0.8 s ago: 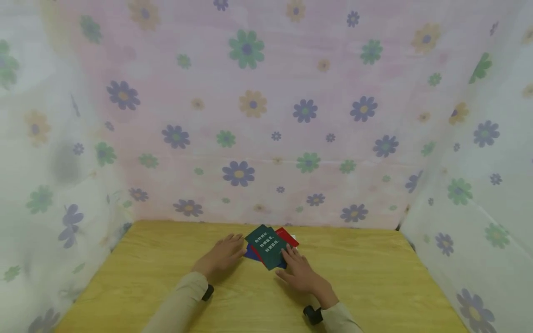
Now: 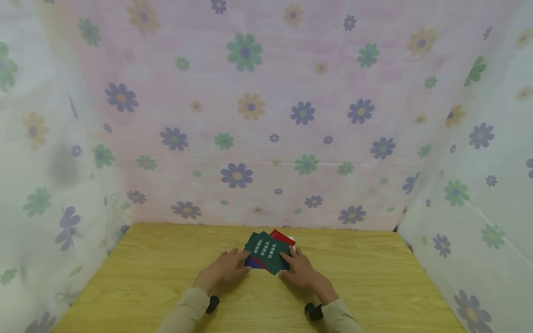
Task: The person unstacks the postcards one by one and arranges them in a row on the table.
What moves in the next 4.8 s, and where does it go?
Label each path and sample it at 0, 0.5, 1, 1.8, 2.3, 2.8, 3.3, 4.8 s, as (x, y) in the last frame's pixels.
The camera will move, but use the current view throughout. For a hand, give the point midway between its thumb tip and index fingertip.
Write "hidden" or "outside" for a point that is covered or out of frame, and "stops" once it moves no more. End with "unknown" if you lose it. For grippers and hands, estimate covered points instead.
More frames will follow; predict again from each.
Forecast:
dark green postcard with three lines of large text: (272, 253) (270, 255) (270, 255) (270, 252) (268, 251) (266, 251) (265, 253) (271, 295)
left hand: (244, 262) (243, 258) (244, 248) (243, 247) (242, 247) (242, 249) (240, 252) (244, 295)
right hand: (274, 262) (279, 256) (281, 252) (281, 251) (280, 251) (281, 251) (281, 252) (288, 296)

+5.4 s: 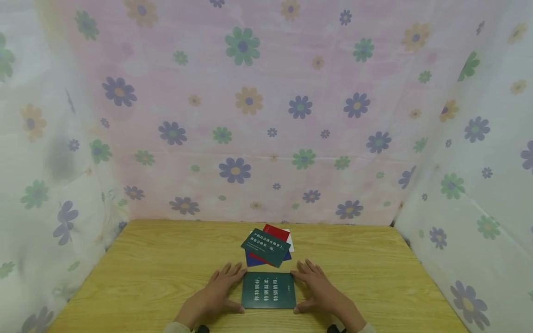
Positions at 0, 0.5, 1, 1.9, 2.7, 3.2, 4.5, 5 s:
dark green postcard with two lines of large text: (266, 247) (266, 247) (266, 247) (266, 247) (269, 228) (267, 231) (269, 230) (267, 227)
right hand: (286, 290) (286, 290) (287, 288) (286, 255) (281, 251) stops

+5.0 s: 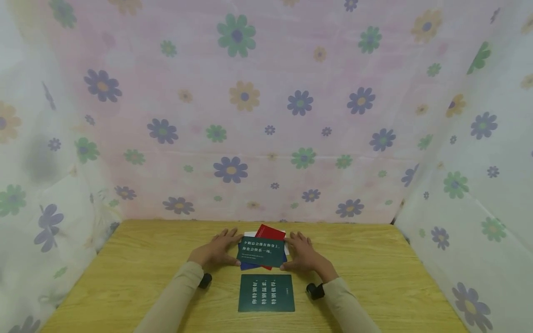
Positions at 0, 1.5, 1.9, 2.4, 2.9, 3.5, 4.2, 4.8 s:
dark green postcard with two lines of large text: (261, 252) (262, 248) (267, 252) (282, 267) (303, 281) (317, 291) stops
left hand: (237, 248) (236, 247) (241, 251) (255, 266) (275, 281) (289, 291) stops
right hand: (277, 253) (279, 249) (284, 253) (300, 268) (321, 282) (333, 290) stops

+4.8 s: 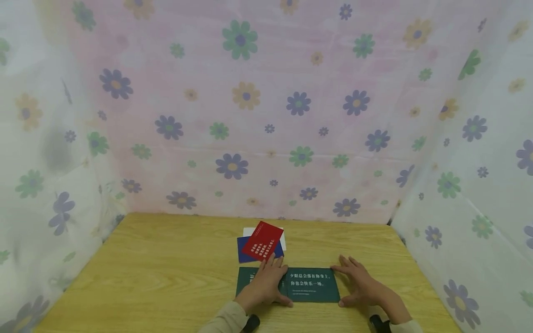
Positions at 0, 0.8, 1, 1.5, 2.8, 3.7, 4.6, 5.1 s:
red postcard with white text: (263, 241) (263, 241) (263, 241) (258, 231) (253, 232) (255, 234) (255, 240) (247, 246)
left hand: (286, 284) (272, 276) (261, 266) (251, 254) (235, 242) (235, 241) (233, 244) (226, 251)
right hand: (328, 285) (307, 280) (292, 270) (269, 249) (273, 238) (273, 237) (274, 243) (269, 251)

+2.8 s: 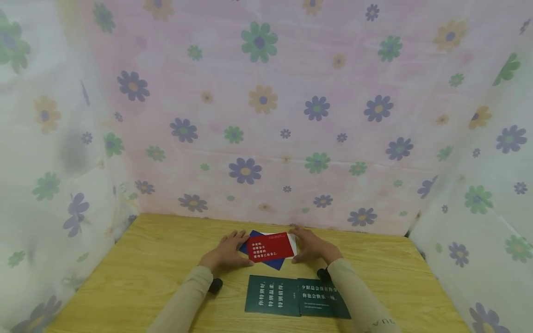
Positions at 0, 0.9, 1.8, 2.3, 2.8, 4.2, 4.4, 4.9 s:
red postcard with white text: (270, 247) (270, 248) (270, 252) (265, 259) (256, 269) (226, 288) (224, 289) (219, 290)
left hand: (246, 248) (246, 247) (243, 250) (237, 257) (229, 267) (200, 283) (197, 285) (193, 285)
right hand: (284, 246) (285, 244) (285, 252) (281, 259) (274, 270) (244, 289) (241, 290) (238, 291)

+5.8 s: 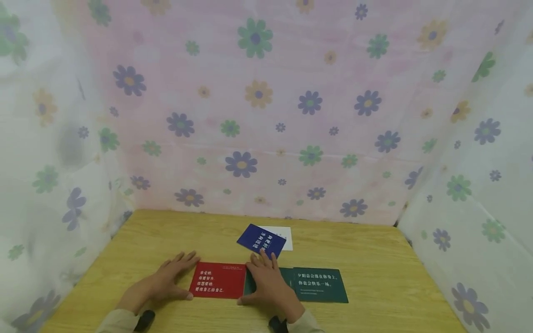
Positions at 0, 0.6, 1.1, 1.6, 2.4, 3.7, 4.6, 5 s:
left hand: (192, 277) (196, 274) (223, 261) (239, 241) (239, 245) (241, 239) stops
right hand: (235, 281) (240, 277) (267, 262) (274, 248) (277, 243) stops

